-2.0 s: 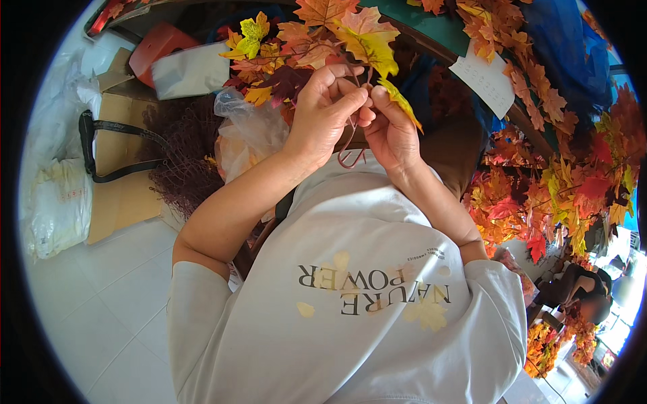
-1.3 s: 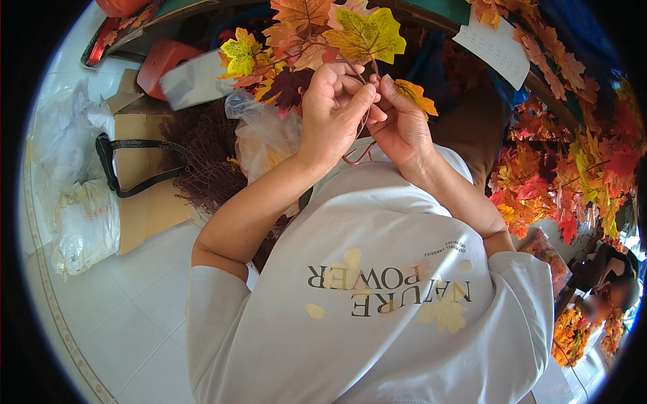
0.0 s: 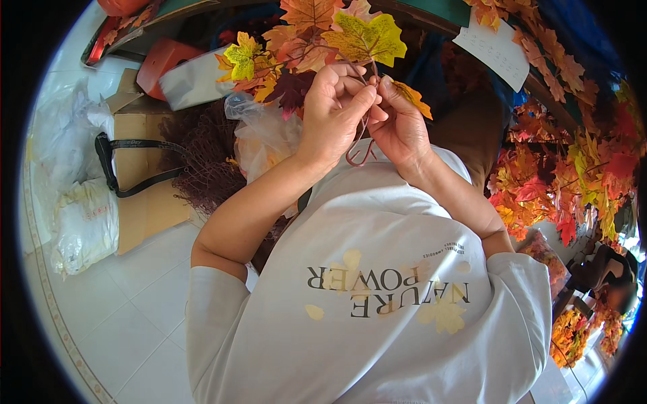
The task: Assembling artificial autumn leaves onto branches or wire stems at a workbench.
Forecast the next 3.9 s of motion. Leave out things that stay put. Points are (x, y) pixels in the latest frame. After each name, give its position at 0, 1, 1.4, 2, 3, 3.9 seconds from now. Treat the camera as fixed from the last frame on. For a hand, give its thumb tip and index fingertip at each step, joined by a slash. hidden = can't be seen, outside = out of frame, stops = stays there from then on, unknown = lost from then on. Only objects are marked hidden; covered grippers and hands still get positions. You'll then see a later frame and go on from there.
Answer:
brown branch with autumn leaves: (301, 63) (303, 57) (308, 50) (302, 56) (303, 58) (312, 60)
yellow-green two-leaf sprig: (382, 63) (392, 78) (402, 74) (391, 70) (390, 70) (387, 64)
right hand: (390, 76)/(377, 79) (387, 95)/(383, 85) (383, 88)/(382, 84) (387, 79)/(388, 71) (382, 77)/(377, 76) (390, 83)/(382, 80)

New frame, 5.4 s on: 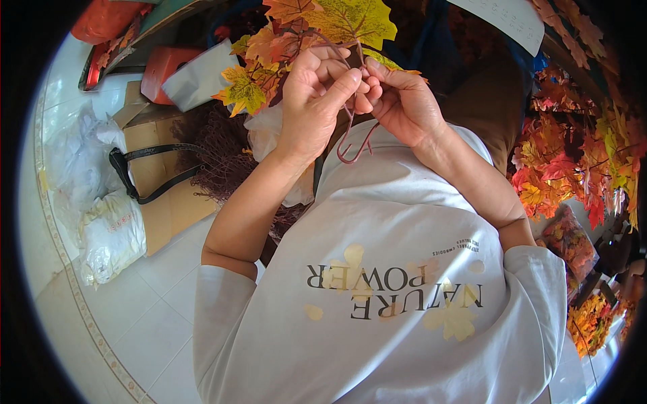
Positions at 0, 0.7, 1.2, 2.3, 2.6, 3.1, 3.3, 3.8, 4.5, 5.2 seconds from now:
brown branch with autumn leaves: (288, 53) (285, 50) (282, 46) (276, 48) (257, 43) (268, 61) (252, 80) (215, 86) (208, 61) (225, 61)
yellow-green two-leaf sprig: (368, 38) (382, 44) (378, 47) (377, 43) (331, 22) (362, 26) (316, 40) (243, 30) (246, 15) (265, 20)
left hand: (356, 71)/(349, 55) (351, 69)/(344, 53) (352, 70)/(341, 66) (350, 68)/(339, 58) (325, 42)/(316, 37) (324, 64)/(341, 59) (329, 63)/(345, 63) (276, 50)/(288, 39) (270, 57)/(289, 25) (299, 61)/(313, 32)
right hand: (377, 63)/(366, 65) (374, 61)/(360, 61) (370, 68)/(365, 66) (364, 67)/(360, 70) (349, 91)/(341, 99) (371, 98)/(357, 90) (367, 89)/(354, 101) outside unknown

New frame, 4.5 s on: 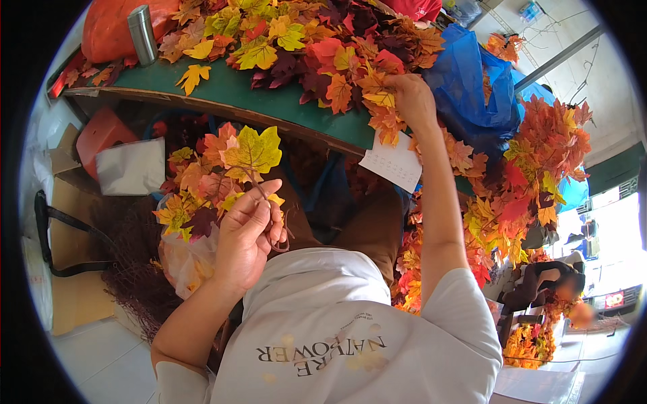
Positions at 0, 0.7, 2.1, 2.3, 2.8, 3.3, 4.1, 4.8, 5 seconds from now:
yellow-green two-leaf sprig: (253, 162) (259, 168) (233, 185) (232, 185) (235, 186) (237, 179) (242, 176) stops
golden yellow two-leaf sprig: (378, 91) (402, 53) (289, 169) (290, 168) (294, 167) (303, 173) (299, 171) stops
left hand: (265, 202)/(276, 181) (278, 209)/(286, 188) (281, 206)/(272, 177) (280, 205)/(272, 177) (284, 209)/(275, 180) (285, 212)/(278, 184) (283, 204)/(279, 176) (288, 208)/(283, 180) (288, 208)/(283, 182)
right hand: (395, 86)/(388, 76) (413, 64)/(412, 62) (297, 190)/(284, 195) (298, 190)/(284, 194) (296, 197)/(293, 190) (293, 204)/(295, 195) (303, 193)/(296, 190) (300, 196)/(291, 200) (300, 197)/(291, 200)

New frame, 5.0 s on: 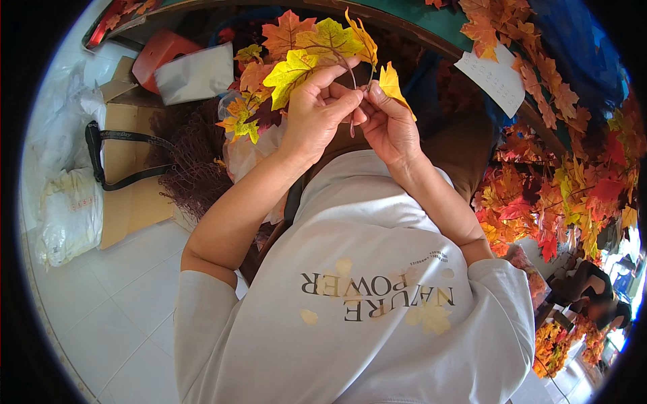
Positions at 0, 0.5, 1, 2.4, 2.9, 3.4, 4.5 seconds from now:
brown branch with autumn leaves: (273, 75) (271, 70) (273, 67) (273, 74) (272, 73) (278, 73) (287, 79)
golden yellow two-leaf sprig: (377, 65) (380, 68) (384, 70) (384, 67) (388, 69) (390, 73) (332, 19)
left hand: (361, 93)/(357, 65) (361, 93)/(356, 65) (360, 94)/(357, 69) (363, 96)/(361, 68) (364, 97)/(361, 72) (369, 99)/(367, 75) (337, 82)/(341, 78)
right hand: (378, 85)/(366, 87) (373, 90)/(369, 85) (375, 96)/(370, 90) (379, 92)/(370, 88) (379, 97)/(374, 91) (382, 99)/(376, 93) (364, 110)/(364, 78)

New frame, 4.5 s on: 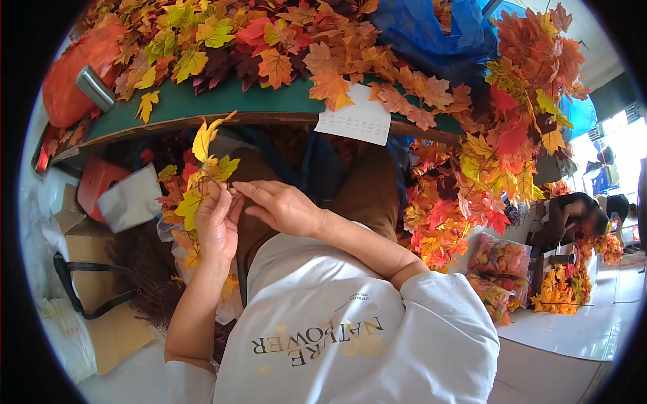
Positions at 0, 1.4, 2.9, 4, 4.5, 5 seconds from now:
brown branch with autumn leaves: (192, 202) (186, 199) (174, 212) (177, 216) (178, 216) (169, 212)
yellow-green two-leaf sprig: (206, 186) (199, 183) (185, 194) (187, 202) (187, 199) (170, 214)
golden yellow two-leaf sprig: (208, 139) (207, 127) (181, 136) (187, 143) (194, 139) (160, 146)
orange two-leaf sprig: (417, 95) (404, 80) (231, 158) (229, 169) (236, 175) (196, 164)
left hand: (229, 190)/(230, 185) (215, 188)/(219, 190) (225, 193)/(219, 189) (231, 193)/(223, 186) (231, 192)/(224, 185) (187, 179)/(194, 174)
right hand: (255, 205)/(244, 180) (406, 74)/(403, 72) (246, 162)/(243, 156) (245, 172)/(240, 168) (242, 185)/(236, 182) (246, 197)/(239, 194)

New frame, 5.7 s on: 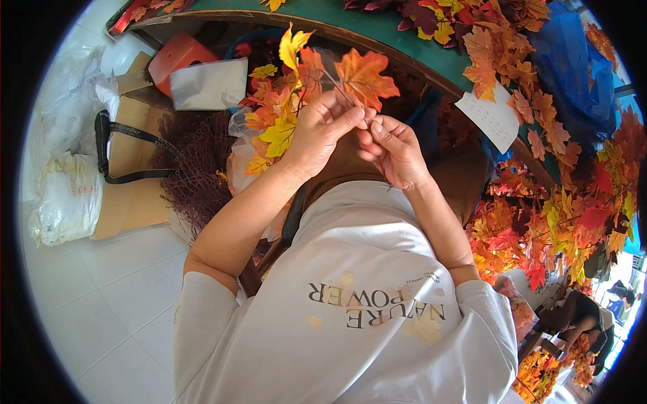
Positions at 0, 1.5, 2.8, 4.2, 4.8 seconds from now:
yellow-green two-leaf sprig: (283, 126) (294, 115) (278, 118) (278, 127) (283, 120)
golden yellow two-leaf sprig: (293, 48) (338, 53) (302, 44) (285, 54) (304, 48)
orange two-leaf sprig: (348, 77) (370, 93) (350, 78) (321, 80) (324, 68)
red and purple leaf sprig: hidden hidden outside (363, 90) (377, 90)
left hand: (358, 110)/(359, 109) (365, 118)/(365, 119) (350, 108)/(348, 93) (354, 112)/(351, 93) (360, 114)/(361, 99)
right hand: (374, 125)/(361, 117) outside outside (368, 105)/(365, 99) (373, 111)/(367, 105)

